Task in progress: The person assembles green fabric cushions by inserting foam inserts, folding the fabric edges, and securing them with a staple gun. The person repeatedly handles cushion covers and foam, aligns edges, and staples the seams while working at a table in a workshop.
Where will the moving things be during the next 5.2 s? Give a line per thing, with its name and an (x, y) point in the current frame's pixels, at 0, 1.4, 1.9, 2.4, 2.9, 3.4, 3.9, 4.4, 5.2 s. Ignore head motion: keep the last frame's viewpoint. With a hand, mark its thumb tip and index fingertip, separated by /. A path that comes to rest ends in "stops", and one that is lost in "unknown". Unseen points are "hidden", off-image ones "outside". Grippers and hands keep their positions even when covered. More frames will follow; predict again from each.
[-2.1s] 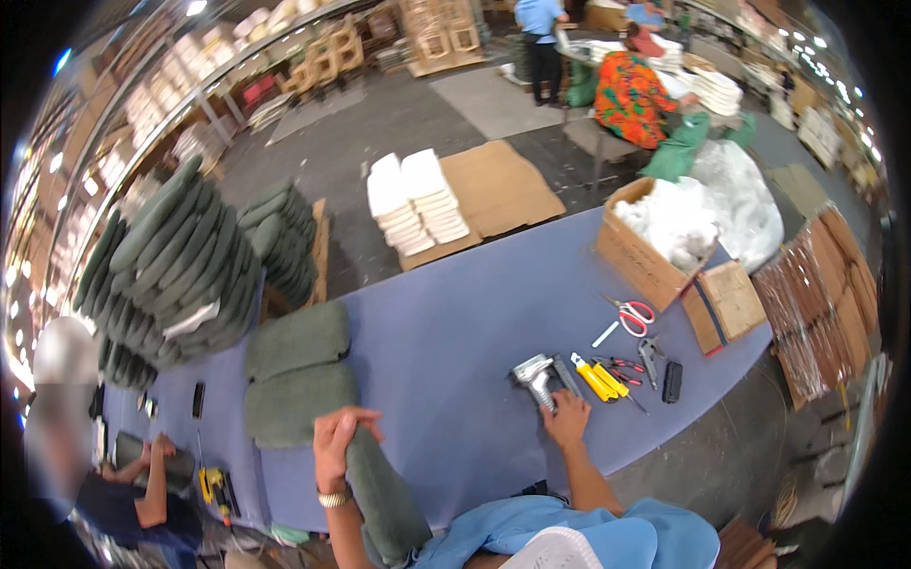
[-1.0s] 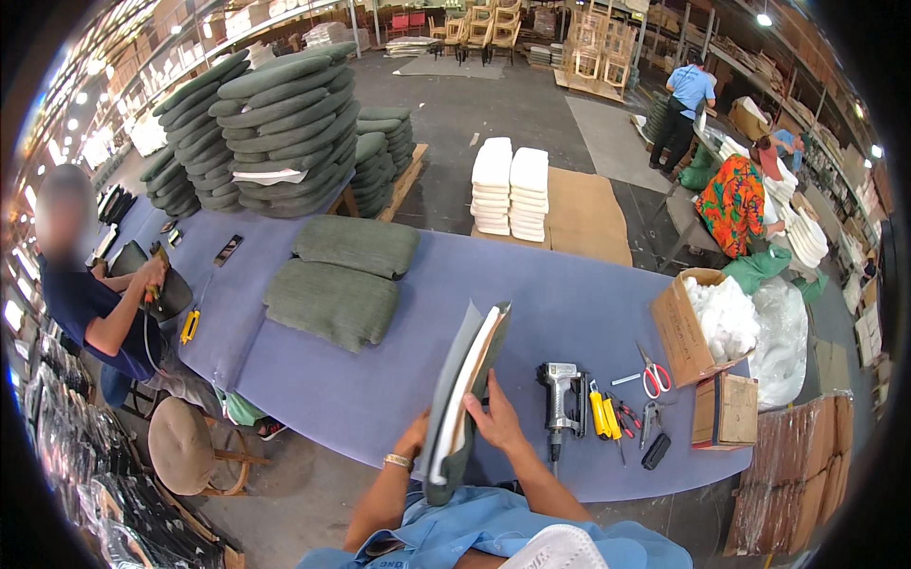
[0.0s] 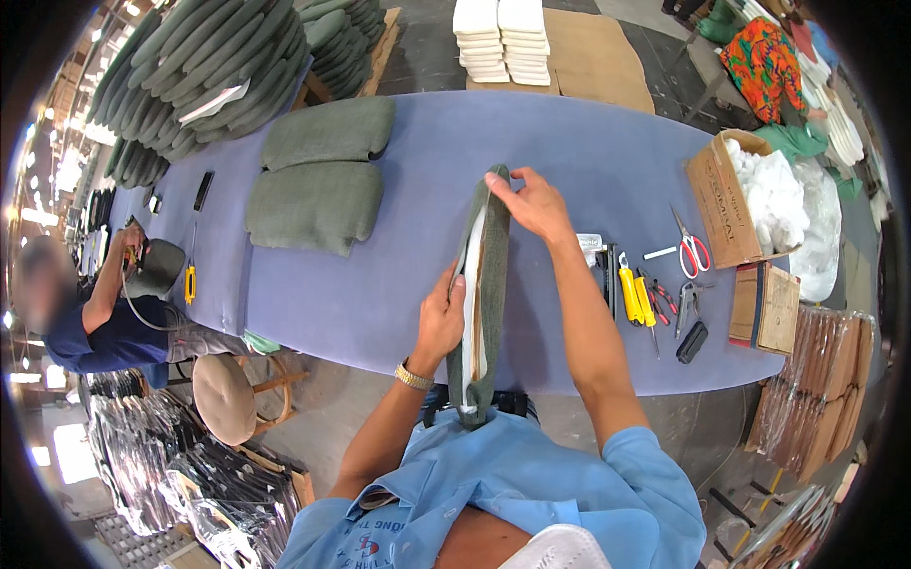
green fabric cushion with foam insert: (480, 296) (478, 258) (466, 255) (473, 240) (478, 245) (477, 248) (474, 244) (486, 269) (480, 278)
silver pneumatic staple gun: (596, 267) (596, 267) (596, 267) (586, 260) (608, 260) (547, 227) (546, 214) (534, 206) (516, 190)
left hand: (459, 278)/(456, 262) (492, 210)/(494, 205) (484, 136)/(509, 145) (501, 193)/(511, 173) (504, 212)/(510, 170) (497, 220)/(511, 169) (498, 211)/(512, 168) (516, 160)/(524, 198) (495, 148)/(509, 180)
right hand: (497, 186)/(515, 179) (529, 194)/(520, 196) (487, 189)/(496, 182) (563, 269)/(590, 239) (581, 263)/(603, 225) (528, 235)/(523, 188) (528, 229)/(518, 176) (519, 223)/(507, 171) (524, 212)/(502, 161)

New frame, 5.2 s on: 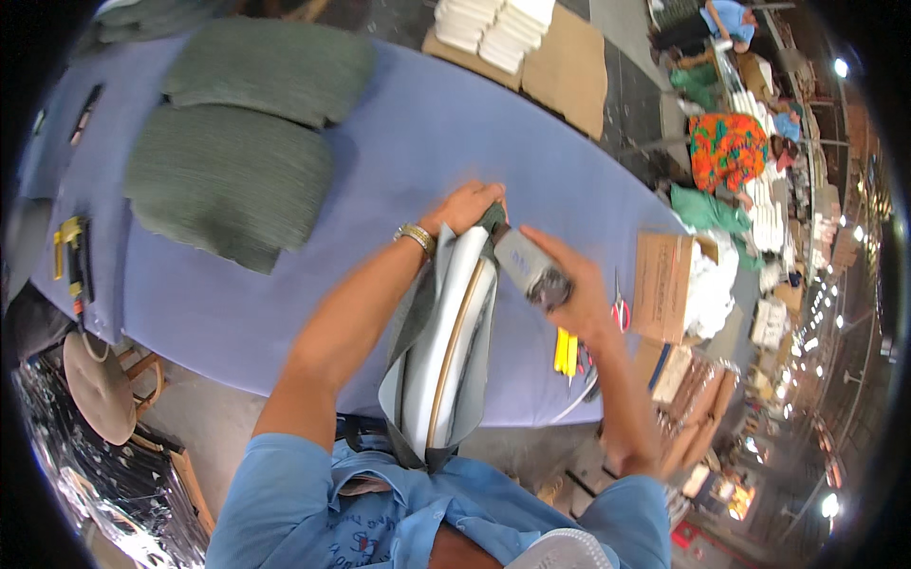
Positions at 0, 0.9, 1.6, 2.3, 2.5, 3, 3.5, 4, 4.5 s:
green fabric cushion with foam insert: (444, 334) (560, 421) (563, 395) (571, 384) (545, 392) (537, 423) (323, 409) (333, 339) (321, 377)
silver pneumatic staple gun: (530, 266) (626, 547) (626, 547) (626, 547) (626, 547) (626, 547) (626, 547) (496, 392) (496, 365)
left hand: (504, 184)/(502, 224) (671, 360)/(611, 372) (686, 303)/(624, 321) (695, 305)/(633, 313) (687, 305)/(625, 322) (673, 339)/(604, 348) (196, 453)/(192, 409) (238, 391)/(239, 391) (220, 373)/(227, 377)
right hand: (531, 295)/(533, 232) outside outside outside unknown

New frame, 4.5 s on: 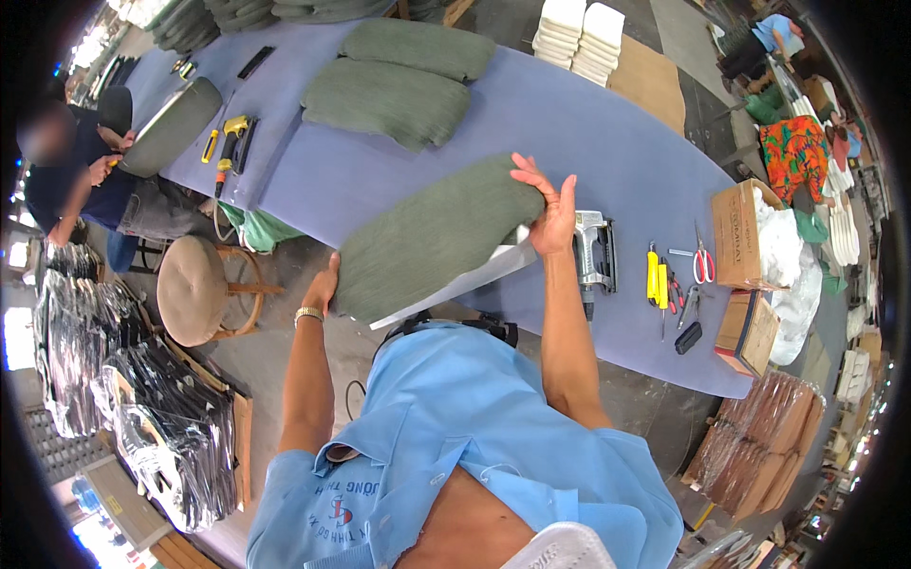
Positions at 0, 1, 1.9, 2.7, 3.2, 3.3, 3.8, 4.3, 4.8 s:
green fabric cushion with foam insert: (438, 242) (338, 257) (447, 222) (491, 173) (494, 148) (495, 148) (490, 160) (487, 172) (486, 172)
left hand: (338, 253)/(339, 276) (298, 172)/(322, 121) (344, 249)/(360, 236) (433, 226)/(430, 216) (436, 212)/(414, 201) (432, 221)/(410, 210) (438, 236)/(417, 213) (443, 250)/(420, 227) (434, 246)/(414, 223)
right hand: (576, 179)/(514, 170) (371, 220)/(362, 177) (608, 150)/(607, 143) (486, 169)/(487, 156) (439, 179)/(441, 170) (433, 194)/(436, 183) (446, 207)/(447, 185) (454, 243)/(449, 215) (445, 257)/(441, 251)

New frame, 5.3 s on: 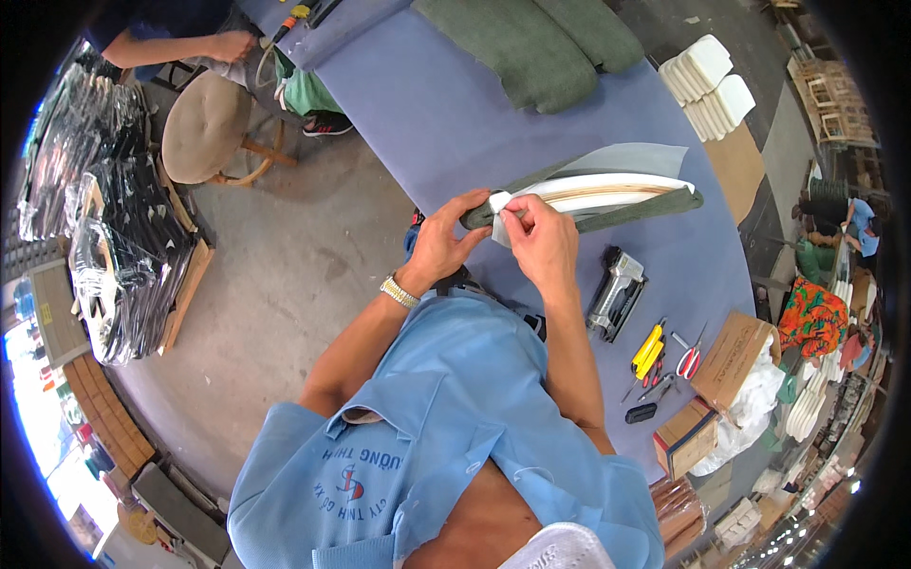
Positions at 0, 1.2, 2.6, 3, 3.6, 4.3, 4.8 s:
silver pneumatic staple gun: (616, 292) (616, 292) (616, 292) (616, 292) (616, 292) (621, 280) (543, 286)
left hand: (488, 233)/(483, 194) (493, 228)/(488, 191) (479, 214)/(505, 180) (492, 222)/(493, 186) (500, 236)/(500, 190) (495, 214)/(492, 168) (500, 222)/(505, 171)
right hand: (505, 212)/(511, 209) (498, 219)/(509, 217) (502, 206)/(501, 214) (508, 225)/(505, 230) (509, 237)/(500, 241) (607, 292)/(635, 282) (520, 292)/(546, 258)

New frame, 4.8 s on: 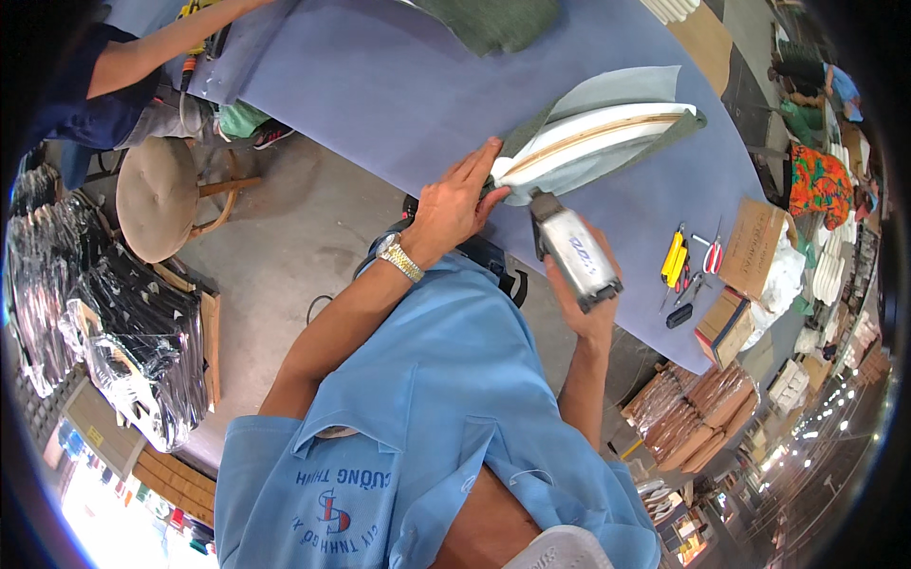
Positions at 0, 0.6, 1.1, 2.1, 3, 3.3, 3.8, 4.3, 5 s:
green fabric cushion with foam insert: (595, 137) (594, 138) (586, 151) (593, 148) (584, 169) (585, 176) (584, 229) (620, 245) (612, 242)
silver pneumatic staple gun: (574, 253) (530, 228) (524, 242) (523, 250) (692, 301) stops
left hand: (507, 193)/(496, 138) (488, 205)/(503, 141) (485, 216)/(507, 153) (490, 205)/(494, 163) (474, 236)/(481, 208) (472, 233)/(485, 197) (474, 305)/(486, 252) (665, 214)/(681, 201) (662, 206)/(667, 199)
right hand: (552, 265)/(569, 223) (520, 247)/(531, 199) (511, 255)/(527, 211) (510, 255)/(531, 214) (630, 217)/(650, 209) (668, 166)/(667, 172) (655, 217)/(640, 221) (663, 220)/(666, 214) (657, 217)/(662, 216)

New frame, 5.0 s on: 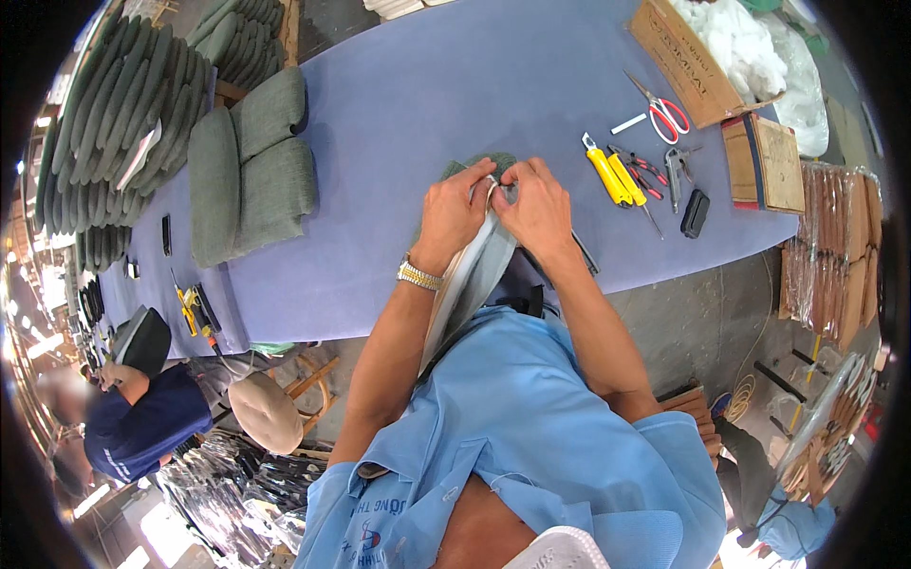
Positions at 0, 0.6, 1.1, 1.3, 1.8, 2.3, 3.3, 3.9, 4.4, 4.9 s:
green fabric cushion with foam insert: (473, 263) (476, 261) (474, 261) (471, 261) (469, 267) (465, 264) (437, 263) (444, 275) (450, 255) (447, 251)
silver pneumatic staple gun: (584, 253) (584, 253) (584, 253) (584, 253) (584, 253) (584, 253) (584, 253) (584, 253) (547, 236) (561, 214)
left hand: (488, 181)/(492, 165) (492, 185)/(496, 168) (492, 183)/(495, 167) (490, 183)/(494, 166) (496, 223)/(494, 166) (485, 220)/(493, 166) (490, 154)/(498, 144) (494, 206)/(483, 154) (494, 204)/(480, 161) (493, 205)/(484, 166)
right hand: (501, 190)/(510, 181) (512, 179)/(521, 176) (509, 185)/(520, 175) (515, 181)/(525, 172) (512, 189)/(517, 182) (503, 187)/(510, 179) (492, 188)/(499, 185) (502, 212)/(501, 197) (528, 264)/(540, 224) (546, 239)/(554, 192)

